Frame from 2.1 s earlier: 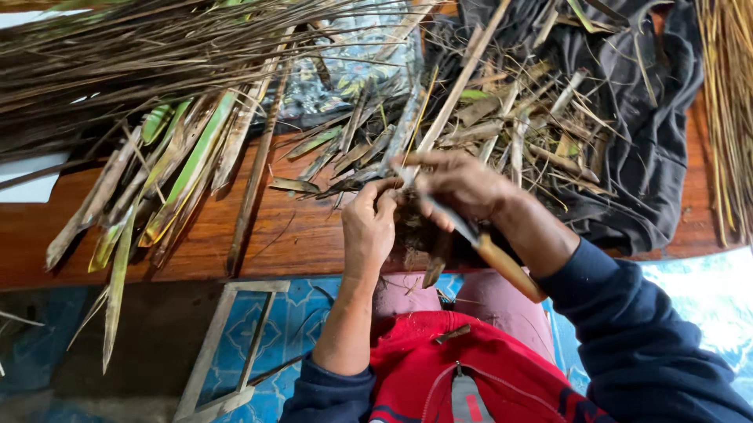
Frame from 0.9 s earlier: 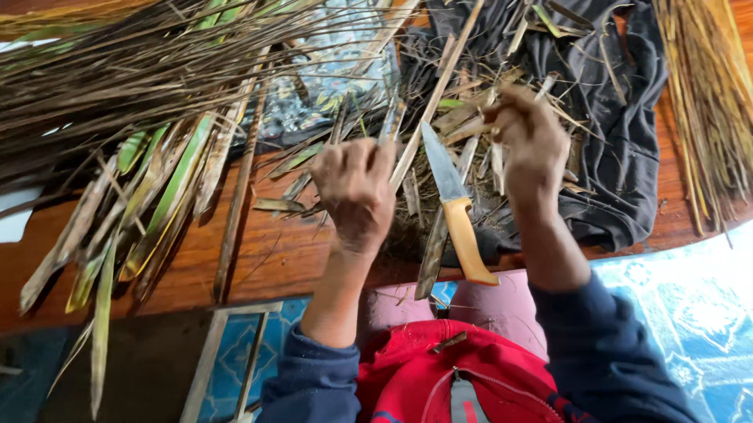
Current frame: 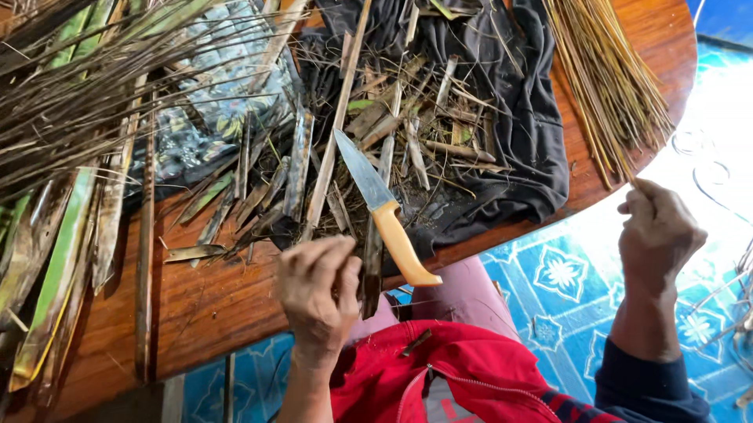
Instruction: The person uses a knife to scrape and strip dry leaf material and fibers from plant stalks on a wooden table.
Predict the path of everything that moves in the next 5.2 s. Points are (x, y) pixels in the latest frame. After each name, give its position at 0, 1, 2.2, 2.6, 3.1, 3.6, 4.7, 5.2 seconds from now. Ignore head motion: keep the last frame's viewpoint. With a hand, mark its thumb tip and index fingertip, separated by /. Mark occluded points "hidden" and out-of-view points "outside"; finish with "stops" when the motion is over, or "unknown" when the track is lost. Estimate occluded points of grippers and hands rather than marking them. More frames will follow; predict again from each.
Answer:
knife with orange handle: (382, 208) (382, 208) (414, 174) (422, 176) (389, 215) (392, 199) (387, 213) (386, 227)
long dry brown palm leaf stalk: (384, 176) (384, 176) (367, 133) (340, 118) (316, 106) (358, 128) (343, 112) (337, 119)
left hand: (351, 254)/(349, 241) (371, 261)/(360, 254) (351, 251)/(340, 254) (319, 224)/(311, 222) (303, 199)/(310, 198) (279, 191)/(308, 187) (317, 187)/(328, 179) (315, 195)/(340, 191)
right hand: (643, 197)/(633, 182) (522, 197)/(537, 171) (417, 167)/(405, 147) (411, 156)/(393, 128) (360, 187)/(333, 168) (365, 171)/(338, 150) (354, 190)/(328, 167) (351, 206)/(319, 178)

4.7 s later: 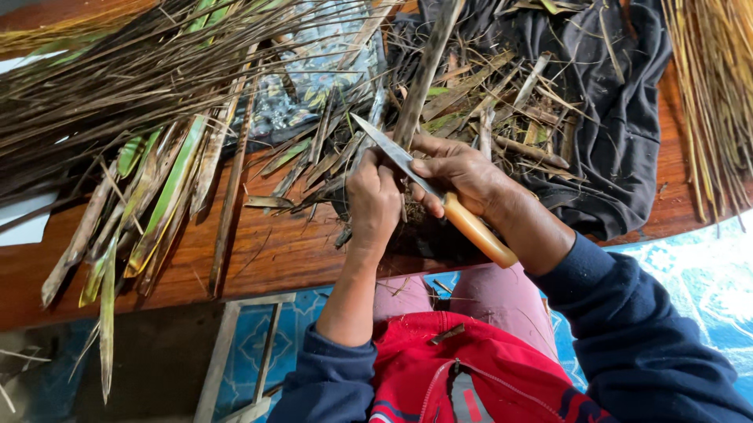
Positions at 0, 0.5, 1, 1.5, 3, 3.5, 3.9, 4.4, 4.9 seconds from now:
knife with orange handle: (442, 197) (438, 209) (443, 206) (438, 212) (411, 203) (498, 118) (464, 145) (454, 167) (464, 160)
long dry brown palm leaf stalk: (419, 92) (412, 96) (413, 97) (391, 93) (365, 162) (305, 181) (382, 125) (404, 143) (398, 159)
left hand: (382, 161)/(393, 156) (378, 166)/(402, 167) (381, 180)/(389, 164) (371, 178)/(383, 171) (337, 210)/(343, 193) (269, 238)/(275, 225) (365, 133)/(357, 125) (389, 138)/(393, 129) (395, 192)/(391, 193)
right hand: (415, 169)/(395, 144) (409, 182)/(385, 150) (416, 178)/(393, 148) (413, 184)/(386, 147) (388, 166)/(383, 136) (496, 81)/(495, 56) (453, 102)/(447, 93) (434, 123)/(419, 102) (450, 111)/(436, 98)

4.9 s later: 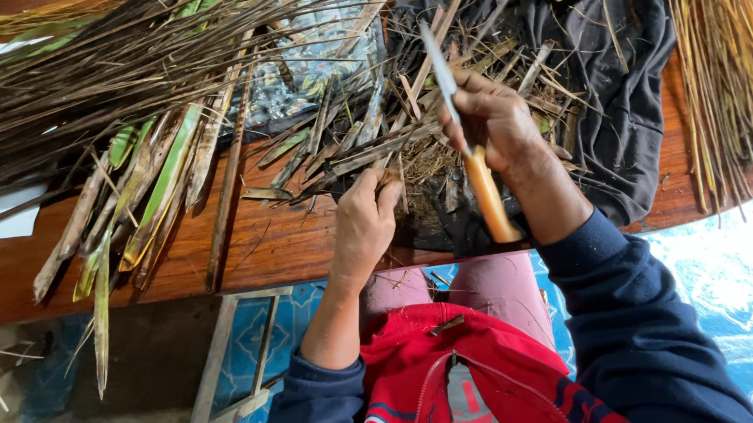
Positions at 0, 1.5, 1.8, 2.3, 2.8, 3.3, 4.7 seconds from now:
knife with orange handle: (469, 148) (439, 215) (445, 200) (431, 226) (445, 206) (453, 176) (480, 172)
long dry brown palm leaf stalk: (402, 147) (372, 175) (381, 174) (367, 193) (363, 178) (377, 180) (348, 197)
left hand: (399, 181)/(395, 182) (364, 179)/(371, 174) (379, 194)/(387, 194) (366, 201)/(368, 198) (357, 198)/(359, 200) (368, 210)/(370, 211) (352, 208)/(359, 218)
right hand: (455, 98)/(441, 84) (400, 186)/(370, 158) (413, 164)/(391, 144) (396, 197)/(367, 179) (410, 170)/(376, 139) (423, 139)/(400, 117) (416, 174)/(384, 144)

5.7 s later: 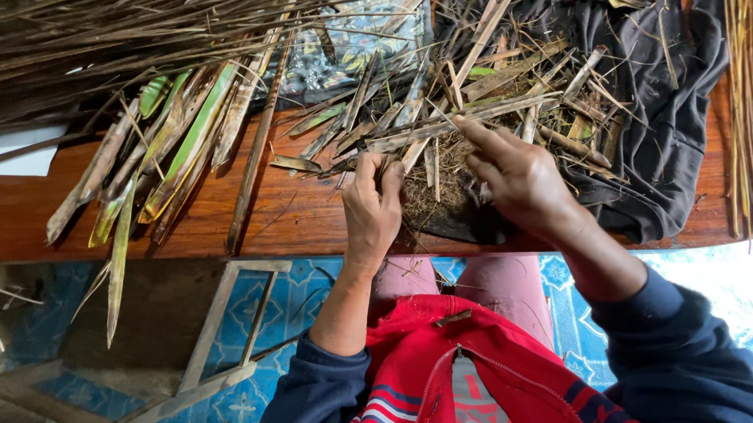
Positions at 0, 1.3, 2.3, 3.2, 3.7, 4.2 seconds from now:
knife with orange handle: hidden (463, 224) (465, 187) (485, 173) (474, 185) (477, 172)
long dry brown palm leaf stalk: (395, 160) (389, 181) (398, 179) (389, 190) (392, 201) (395, 195)
left hand: (392, 162)/(394, 171) (382, 206)/(383, 205) (397, 187)/(408, 183) (385, 207)/(396, 206) (388, 210)/(402, 208) (391, 207)/(403, 210)
right hand: (464, 165)/(454, 128) (428, 177)/(404, 153) (436, 145)/(416, 123) (453, 126)/(430, 99) (444, 140)/(419, 115) (454, 125)/(431, 103)

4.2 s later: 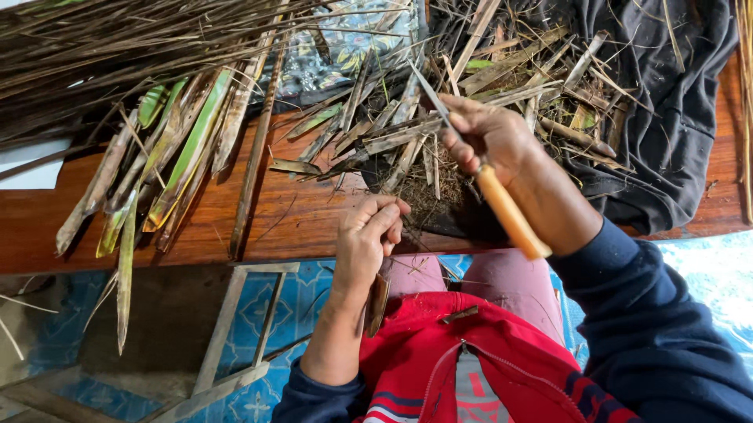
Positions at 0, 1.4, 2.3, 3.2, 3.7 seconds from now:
knife with orange handle: (480, 168) (456, 198) (472, 196) (455, 222) (472, 184)
long dry brown palm leaf stalk: (398, 195) (381, 199) (385, 191) (383, 189) (386, 195)
left hand: (394, 207)/(407, 209) (378, 211)/(387, 200) (376, 197)/(387, 195) (383, 183)/(391, 178) (382, 215)/(392, 208)
right hand: (455, 122)/(431, 100) (428, 159)/(406, 129) (445, 151)/(417, 115) (417, 193)/(385, 164) (446, 136)/(429, 105)

